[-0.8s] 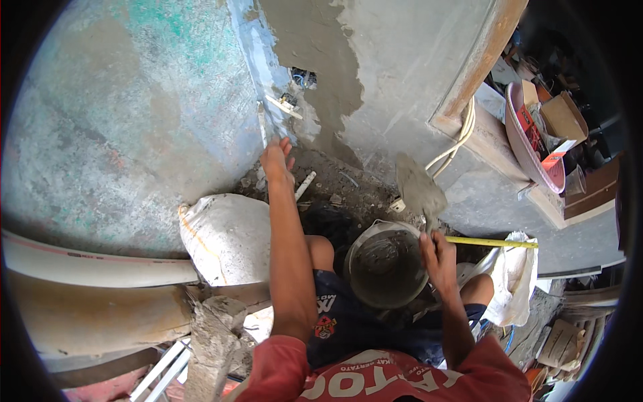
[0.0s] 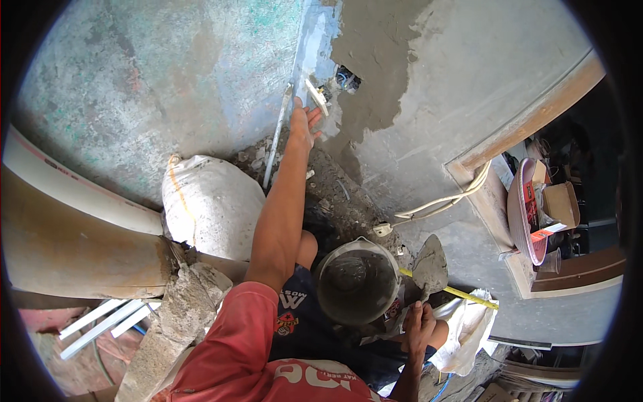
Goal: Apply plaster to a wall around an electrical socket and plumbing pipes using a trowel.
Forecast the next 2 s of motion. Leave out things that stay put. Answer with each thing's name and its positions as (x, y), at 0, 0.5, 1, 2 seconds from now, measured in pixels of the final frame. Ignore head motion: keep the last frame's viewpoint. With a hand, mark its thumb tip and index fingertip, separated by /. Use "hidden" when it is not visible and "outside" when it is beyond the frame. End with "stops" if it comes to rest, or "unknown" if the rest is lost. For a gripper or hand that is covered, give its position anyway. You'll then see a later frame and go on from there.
pointed metal trowel: (430, 269) (427, 274) (424, 276) (419, 281)
left hand: (297, 97)/(308, 109) (314, 84)/(306, 95) (318, 87)/(312, 102) (315, 76)/(302, 90)

